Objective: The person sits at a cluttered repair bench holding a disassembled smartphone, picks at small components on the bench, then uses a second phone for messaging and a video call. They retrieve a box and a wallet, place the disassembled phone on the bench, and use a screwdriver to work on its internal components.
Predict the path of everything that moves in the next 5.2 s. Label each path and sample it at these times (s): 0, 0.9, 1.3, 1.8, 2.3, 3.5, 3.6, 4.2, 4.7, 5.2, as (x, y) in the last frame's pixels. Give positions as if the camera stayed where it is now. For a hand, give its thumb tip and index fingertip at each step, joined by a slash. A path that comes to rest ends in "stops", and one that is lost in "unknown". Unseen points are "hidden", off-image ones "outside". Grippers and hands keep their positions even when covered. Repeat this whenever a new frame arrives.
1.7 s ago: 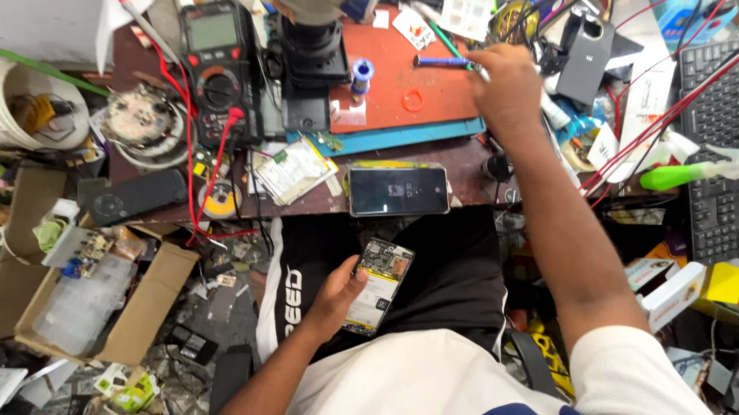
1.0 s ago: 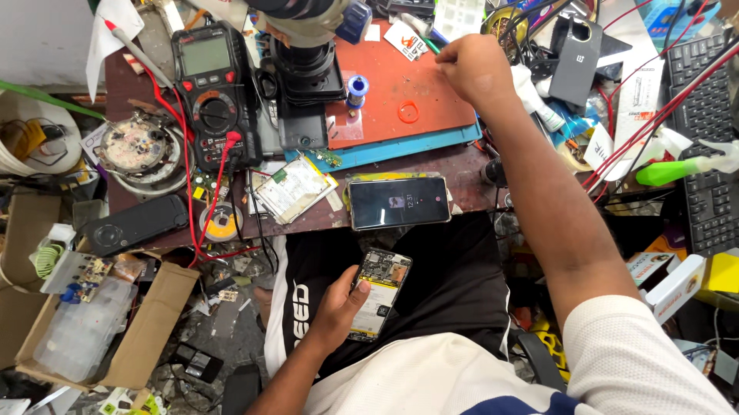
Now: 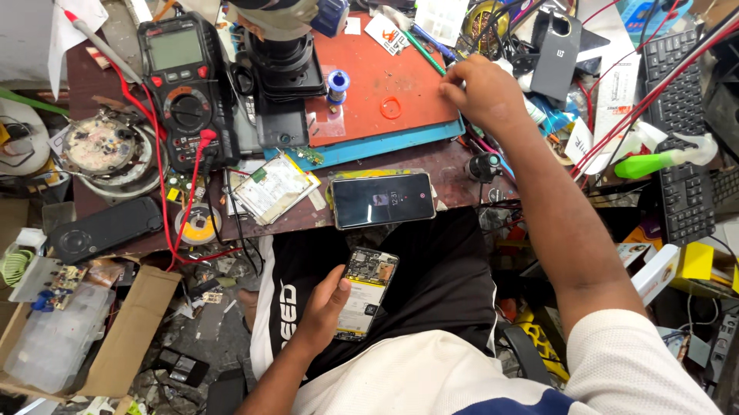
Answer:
disassembled smartphone: (364, 294) (367, 292) (370, 290) (371, 292) (374, 293) (379, 293) stops
left hand: (345, 280)/(363, 276) (352, 280)/(366, 276) (355, 280)/(368, 279) (357, 281)/(370, 277) (361, 285)/(371, 282) (368, 287)/(375, 278) (368, 287)/(375, 278) (374, 286)/(378, 280) (378, 288)/(380, 283) (381, 289)/(381, 282)
right hand: (445, 89)/(451, 86) (408, 41)/(416, 40) (412, 58)/(419, 53) (404, 84)/(408, 80) (406, 82)/(412, 79) (403, 81)/(409, 76) (402, 80)/(407, 76) (396, 65)/(405, 61) (400, 61)/(408, 60) (393, 65)/(398, 65)

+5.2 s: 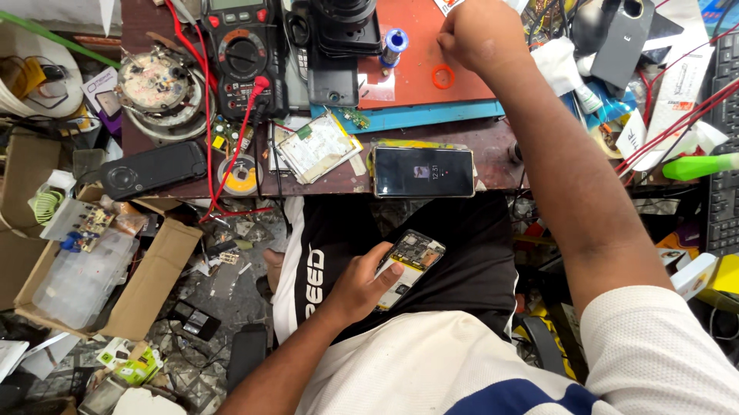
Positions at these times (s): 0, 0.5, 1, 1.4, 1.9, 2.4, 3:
disassembled smartphone: (405, 270) (406, 271) (403, 273) (417, 260) (401, 279) (393, 270) (397, 267)
left hand: (404, 265)/(401, 259) (404, 267)/(401, 259) (394, 267)/(391, 253) (419, 249)/(412, 249) (410, 249)/(403, 238) (400, 253)/(391, 247) (400, 251)/(392, 252)
right hand: (440, 38)/(445, 38) (458, 37)/(470, 42) (651, 124)/(645, 143) (456, 165)/(459, 173) (176, 93)/(187, 91) (248, 93)/(263, 88) (450, 80)/(455, 72)

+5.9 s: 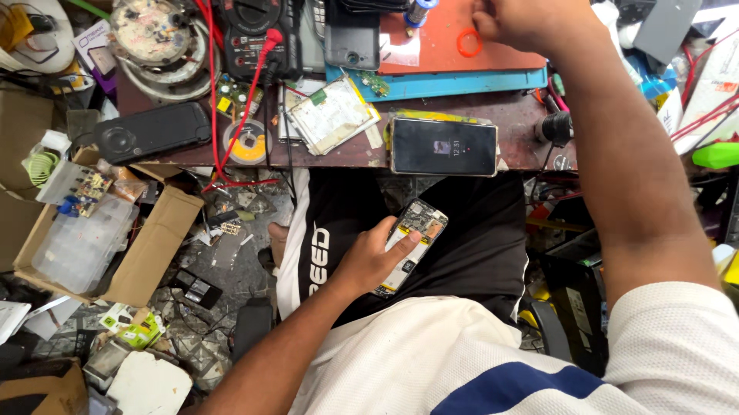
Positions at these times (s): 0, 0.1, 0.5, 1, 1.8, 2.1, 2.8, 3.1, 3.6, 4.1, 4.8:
disassembled smartphone: (408, 247) (413, 247) (416, 245) (411, 256) (406, 254) (397, 253) (395, 254) (394, 254) (391, 252) (395, 253) (403, 250)
left hand: (417, 236)/(406, 235) (422, 236)/(408, 231) (433, 234)/(417, 217) (431, 243)/(416, 223) (419, 244)/(405, 237) (410, 241)/(397, 237) (404, 242)/(393, 239) (405, 242)/(394, 240) (401, 240)/(390, 235) (406, 242)/(393, 239) (416, 240)/(401, 233)

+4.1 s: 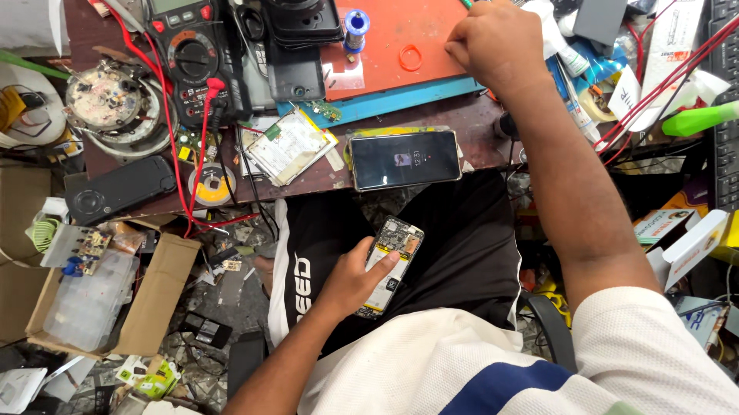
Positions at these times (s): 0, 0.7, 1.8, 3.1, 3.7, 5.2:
disassembled smartphone: (388, 266) (395, 263) (406, 258) (389, 263) (401, 266) (398, 264)
left hand: (395, 254)/(386, 253) (406, 251)/(392, 246) (413, 245)/(397, 248) (398, 251)/(388, 253) (422, 247)/(400, 238) (414, 260)/(399, 252)
right hand: (453, 48)/(461, 48) (407, 43)/(411, 40) (156, 74)/(163, 59) (462, 80)/(474, 85) (139, 101)/(158, 81) (379, 60)/(382, 50)

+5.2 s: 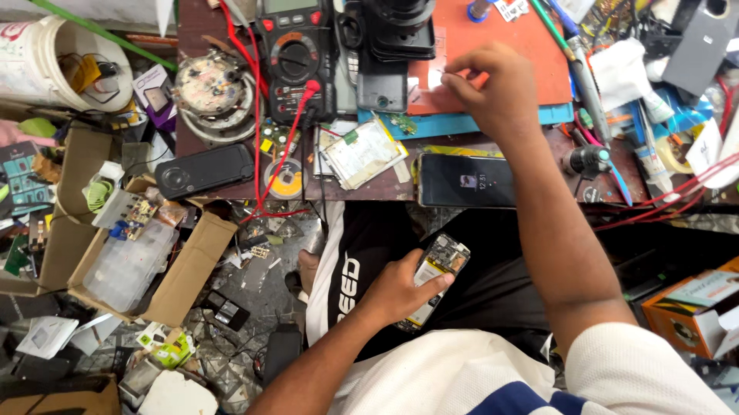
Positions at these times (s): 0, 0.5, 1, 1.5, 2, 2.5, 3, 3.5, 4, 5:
disassembled smartphone: (431, 280) (447, 279) (453, 282) (445, 284) (431, 288) (431, 282) (428, 277) (432, 278) (432, 281) (402, 255)
black smartphone with lit screen: (468, 182) (468, 182) (468, 182) (468, 182) (466, 175) (453, 170) stops
small orange ring cap: (476, 78) (476, 78) (476, 78) (476, 78) (476, 78) (476, 78) (520, 72) hidden hidden hidden
left hand: (449, 280)/(432, 268) (465, 284)/(439, 272) (469, 294)/(446, 275) (455, 289)/(438, 275) (441, 290)/(435, 272) (440, 284)/(435, 267) (436, 277)/(431, 259) (440, 281)/(434, 263) (439, 284)/(432, 267) (402, 252)/(398, 226)
right hand: (448, 78)/(453, 68) (428, 97)/(427, 88) (374, 126)/(374, 117) (458, 135)/(475, 121) (448, 197)/(469, 157) (461, 110)/(471, 87) (500, 70)/(507, 68) (476, 4)/outside (573, 13)/(581, 16) (449, 290)/(447, 269)

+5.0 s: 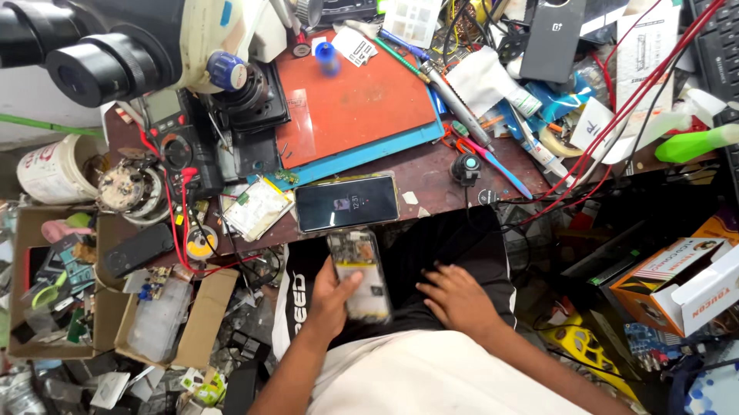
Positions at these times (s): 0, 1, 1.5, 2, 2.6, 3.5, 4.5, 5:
disassembled smartphone: (360, 277) (440, 297) (450, 327) (469, 413) (424, 390) (453, 380) (447, 382) (450, 396)
left hand: (357, 275)/(356, 249) (412, 262)/(439, 252) (416, 313)/(455, 286) outside/(473, 377) (365, 392)/(415, 344) (425, 387)/(447, 353) (424, 389)/(442, 366) (423, 410)/(442, 380)
right hand: (424, 301)/(420, 280) (484, 273)/(456, 257) (475, 304)/(463, 292) (496, 378)/(481, 361) (448, 402)/(463, 335) (434, 399)/(479, 375) (431, 400)/(476, 380) (433, 410)/(484, 394)

